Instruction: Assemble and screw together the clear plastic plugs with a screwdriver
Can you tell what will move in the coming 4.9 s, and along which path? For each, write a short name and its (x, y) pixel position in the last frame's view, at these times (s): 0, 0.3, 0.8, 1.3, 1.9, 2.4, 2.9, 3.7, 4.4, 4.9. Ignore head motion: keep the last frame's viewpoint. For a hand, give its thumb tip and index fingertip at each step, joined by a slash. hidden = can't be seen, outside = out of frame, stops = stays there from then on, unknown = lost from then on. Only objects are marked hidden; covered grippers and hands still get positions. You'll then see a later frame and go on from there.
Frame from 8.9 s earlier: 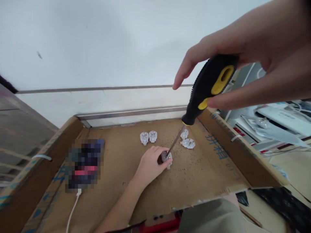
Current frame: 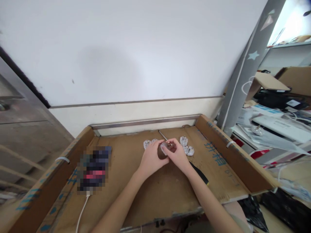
black and yellow screwdriver: (189, 163) (189, 163) (189, 163) (189, 163) (189, 163) (189, 163) (189, 163) (189, 163) (189, 163) (196, 155)
white plug base: (164, 148) (164, 151) (168, 161) (167, 163) (167, 163) (167, 163) (167, 163) (168, 161) stops
clear plastic plug cover: (170, 146) (169, 147) (170, 145) (166, 148) (167, 149) (166, 149) (168, 148) (171, 147) (165, 152) (176, 168)
left hand: (167, 159)/(166, 143) (166, 159)/(165, 144) (172, 171)/(168, 160) (163, 154)/(164, 151) (161, 155)/(162, 155) (160, 152)/(161, 151) (158, 151)/(160, 150) (169, 162)/(168, 159) (160, 150)/(161, 149) (172, 162)/(175, 161)
right hand: (164, 149)/(166, 145) (167, 148)/(169, 144) (169, 147)/(169, 142) (165, 150)/(164, 147) (166, 149)/(165, 147) (165, 151)/(162, 145) (172, 145)/(170, 142) (175, 145)/(173, 142) (170, 150)/(169, 145) (213, 169)/(214, 157)

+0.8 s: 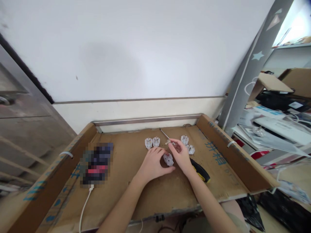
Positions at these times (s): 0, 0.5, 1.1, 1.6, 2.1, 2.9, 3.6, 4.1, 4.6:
black and yellow screwdriver: (191, 162) (191, 162) (191, 162) (191, 162) (191, 162) (191, 162) (191, 162) (197, 153) (251, 160)
clear plastic plug cover: (171, 144) (167, 147) (168, 147) (167, 148) (169, 146) (172, 146) (166, 150) (176, 166) (178, 166)
left hand: (172, 169)/(168, 158) (164, 152)/(165, 150) (162, 153)/(163, 153) (161, 150)/(162, 149) (159, 149)/(161, 148) (170, 160)/(169, 157) (161, 148)/(162, 147) (173, 160)/(175, 159) (178, 169)/(180, 169)
right hand: (170, 145)/(170, 141) (166, 148)/(165, 146) (167, 147)/(166, 146) (166, 149)/(163, 143) (173, 144)/(171, 141) (176, 144)/(174, 141) (171, 149)/(170, 144) (213, 168)/(214, 156) outside/(309, 133)

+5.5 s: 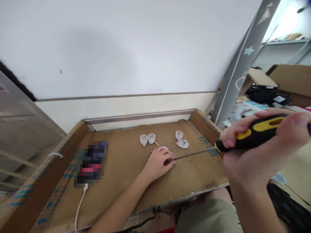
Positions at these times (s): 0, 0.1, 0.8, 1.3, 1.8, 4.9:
black and yellow screwdriver: (223, 146) (224, 145) (217, 137) (208, 132) (197, 121) (200, 107)
clear plastic plug cover: (172, 159) (172, 159) (173, 159) (174, 160) (173, 158) (177, 139)
right hand: (301, 111)/(262, 119) (304, 110)/(263, 118) (258, 102)/(253, 111) (224, 94)/(224, 102) (206, 91)/(206, 102) (232, 90)/(205, 102)

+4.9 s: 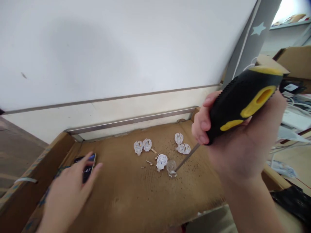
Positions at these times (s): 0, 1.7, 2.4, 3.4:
black and yellow screwdriver: (212, 133) (227, 142) (209, 148) (209, 153)
clear plastic plug cover: (172, 168) (172, 168) (170, 177) (172, 176)

